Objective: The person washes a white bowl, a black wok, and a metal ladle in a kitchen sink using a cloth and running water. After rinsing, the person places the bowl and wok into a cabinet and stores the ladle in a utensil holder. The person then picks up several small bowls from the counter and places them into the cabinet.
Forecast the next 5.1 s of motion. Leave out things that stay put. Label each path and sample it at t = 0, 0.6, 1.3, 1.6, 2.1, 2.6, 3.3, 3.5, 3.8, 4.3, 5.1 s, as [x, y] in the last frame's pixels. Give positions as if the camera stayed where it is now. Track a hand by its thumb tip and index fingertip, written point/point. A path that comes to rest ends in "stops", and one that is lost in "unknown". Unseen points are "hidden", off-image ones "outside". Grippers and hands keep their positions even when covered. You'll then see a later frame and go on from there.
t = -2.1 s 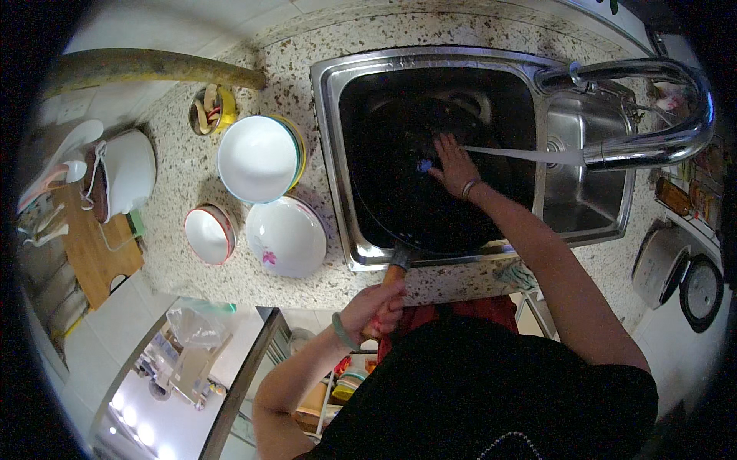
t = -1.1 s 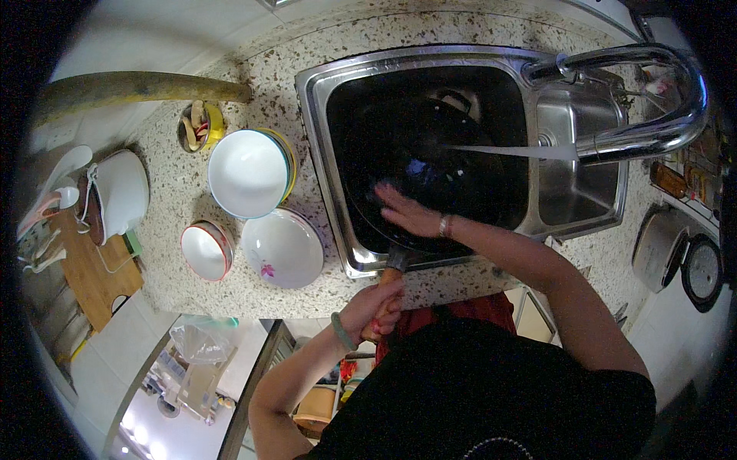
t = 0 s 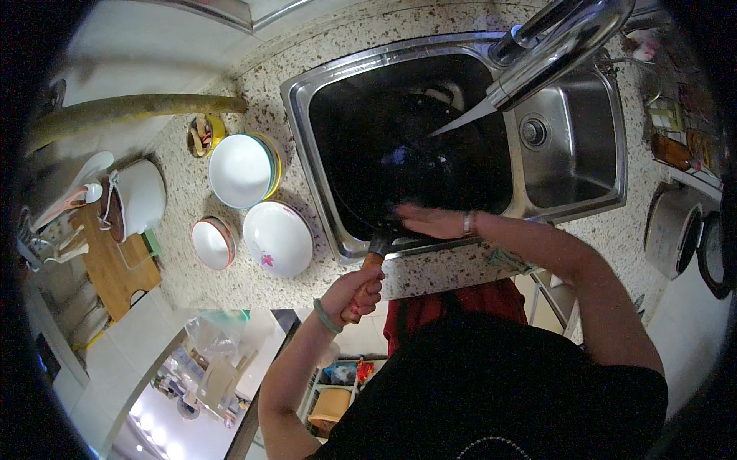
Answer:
dark steel wool scrubber: [402, 213] [373, 164] [449, 127] [429, 211] [436, 131] [352, 130] [406, 134] [370, 169] [422, 195] [399, 122] [392, 212]
left hand: [375, 267]/[380, 275] [392, 269]/[395, 280] [397, 276]/[402, 285] [397, 273]/[402, 282] [400, 278]/[403, 285] stops
right hand: [406, 224]/[399, 212] [361, 188]/[367, 159] [447, 158]/[442, 127] [425, 231]/[419, 215] [421, 158]/[430, 129] [328, 151]/[346, 125] [392, 159]/[399, 129] [359, 193]/[363, 165] [421, 218]/[412, 197] [398, 153]/[390, 123] [399, 224]/[391, 212]

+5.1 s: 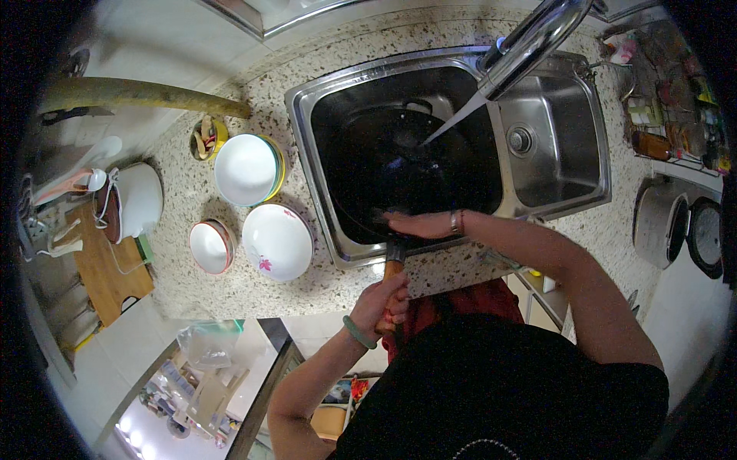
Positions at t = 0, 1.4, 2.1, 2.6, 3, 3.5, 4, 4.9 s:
black wok with wooden handle: [402, 172] [403, 168] [412, 163] [414, 171] [447, 160] [441, 169] [423, 166] [406, 165]
dark steel wool scrubber: [388, 217] [391, 184] [394, 169] [435, 118] [468, 128] hidden hidden [451, 177]
left hand: [400, 275]/[404, 283] [398, 271]/[403, 279] [377, 256]/[398, 262] [369, 273]/[378, 288] [381, 296]/[382, 298] [410, 305]/[387, 290] [415, 300]/[394, 274] [346, 315]/[365, 296]
right hand: [395, 228]/[387, 219] [384, 206]/[381, 185] [397, 188]/[381, 170] [427, 132]/[432, 125] [468, 126]/[466, 119] [498, 163]/[498, 158] [464, 175]/[465, 170] [490, 207]/[491, 190]

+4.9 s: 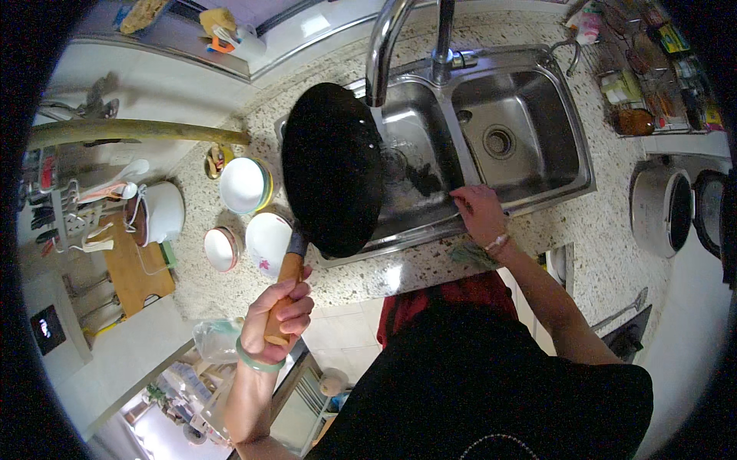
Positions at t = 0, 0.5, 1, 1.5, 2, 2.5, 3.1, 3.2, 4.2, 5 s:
black wok with wooden handle: [333, 170] [311, 196] [303, 213] [301, 224] [301, 235] [306, 256] [309, 289] [309, 290] [294, 281] [282, 287]
pale green dishcloth: [472, 255] [479, 237] [451, 206] [449, 215] [429, 193] [367, 208] [344, 231] [347, 229] [310, 197] [244, 180]
left hand: [287, 282]/[307, 272] [286, 332]/[302, 316] [293, 369]/[307, 347] [313, 381]/[322, 359] [327, 392]/[336, 371] [353, 418]/[353, 402] [352, 404]/[348, 398] [354, 404]/[349, 398] [352, 407]/[343, 399] [347, 416]/[339, 405]
right hand: [455, 206]/[455, 191] [479, 242]/[483, 225] [449, 189]/[436, 175] [428, 185]/[430, 199] [428, 200]/[418, 165] [370, 225]/[360, 184] [355, 242]/[344, 229] [363, 242]/[349, 228] [321, 213]/[307, 193] [261, 192]/[243, 168]

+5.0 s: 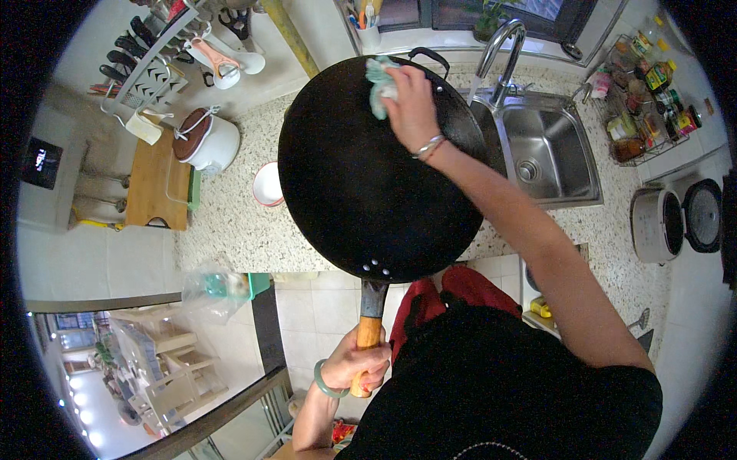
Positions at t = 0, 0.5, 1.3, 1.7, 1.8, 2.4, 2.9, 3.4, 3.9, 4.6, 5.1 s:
black wok with wooden handle: [382, 169] [379, 165] [391, 173] [390, 188] [393, 188] [358, 165] [458, 133] [522, 105] [619, 211] [654, 201] [662, 327]
pale green dishcloth: [381, 86] [405, 201] [376, 244] [426, 127] [396, 107] [509, 205] hidden hidden hidden [611, 299] [613, 347]
left hand: [390, 355]/[380, 342] [383, 354]/[375, 341] [384, 346]/[380, 334] [384, 361]/[382, 348] [387, 364]/[384, 351] [371, 349]/[370, 336] [413, 385]/[406, 369] [489, 353]/[480, 340] [498, 399]/[498, 382] [545, 336]/[547, 322] [547, 373]/[548, 359]
right hand: [388, 100]/[392, 73] [428, 193]/[407, 193] [391, 254]/[379, 240] [447, 142]/[431, 131] [419, 126]/[400, 113] [523, 228]/[510, 198] [530, 136]/[504, 117] [552, 194]/[529, 175] [646, 253]/[636, 233] [634, 290]/[633, 269] unknown

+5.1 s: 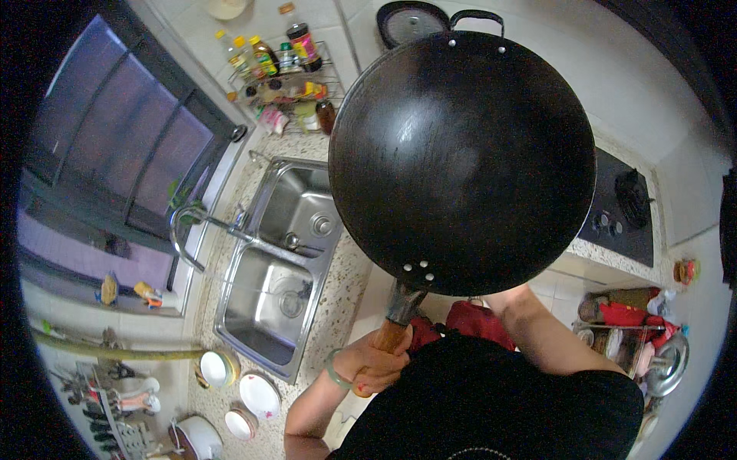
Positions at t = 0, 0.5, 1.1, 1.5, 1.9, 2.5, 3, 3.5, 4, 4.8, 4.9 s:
black wok with wooden handle: [462, 163] [515, 114] [566, 133] [571, 130] [587, 128] [581, 146] [581, 150] [583, 150] [582, 140] stops
pale green dishcloth: [470, 234] [528, 232] [575, 205] [594, 189] [605, 176] [596, 197] [591, 204] [589, 197] [588, 217] [358, 262] [351, 267]
left hand: [406, 360]/[399, 349] [521, 260]/[512, 255] [575, 234]/[570, 233] [596, 214]/[593, 216] [614, 194]/[610, 196] [606, 213]/[602, 216] [600, 221]/[597, 225] [579, 205]/[599, 218] [556, 204]/[569, 211] [326, 276]/[331, 272] [322, 280]/[327, 275]

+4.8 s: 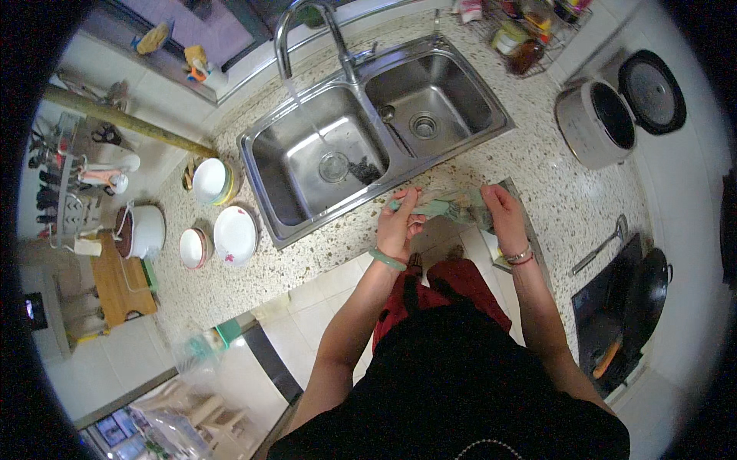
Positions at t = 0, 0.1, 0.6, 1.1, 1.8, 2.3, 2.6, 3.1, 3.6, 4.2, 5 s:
pale green dishcloth: [451, 208] [439, 203] [415, 166] [420, 163] [427, 159] [373, 179] [371, 187] [355, 195] [358, 189] [358, 187] [369, 191]
metal ladle: [397, 130] [397, 130] [397, 130] [395, 125] [378, 124] [344, 160] [342, 159] [339, 166] [336, 165] [334, 165] [330, 152]
left hand: [412, 192]/[417, 190] [403, 191]/[407, 187] [397, 169]/[387, 159] [406, 133]/[409, 137] [374, 122]/[362, 129] [332, 153]/[330, 158] [338, 151]/[335, 144] [340, 158]/[351, 167] [330, 150]/[328, 154] [333, 157]/[330, 151] [326, 142]/[337, 143]
right hand: [483, 192]/[480, 196] [468, 176]/[463, 179] [426, 147]/[426, 153] [416, 148]/[420, 147] [395, 141]/[404, 143] [346, 169]/[352, 176] [345, 173]/[355, 181] [336, 177]/[344, 186] [340, 173]/[341, 180] [336, 173]/[344, 182] [368, 185]/[373, 186]

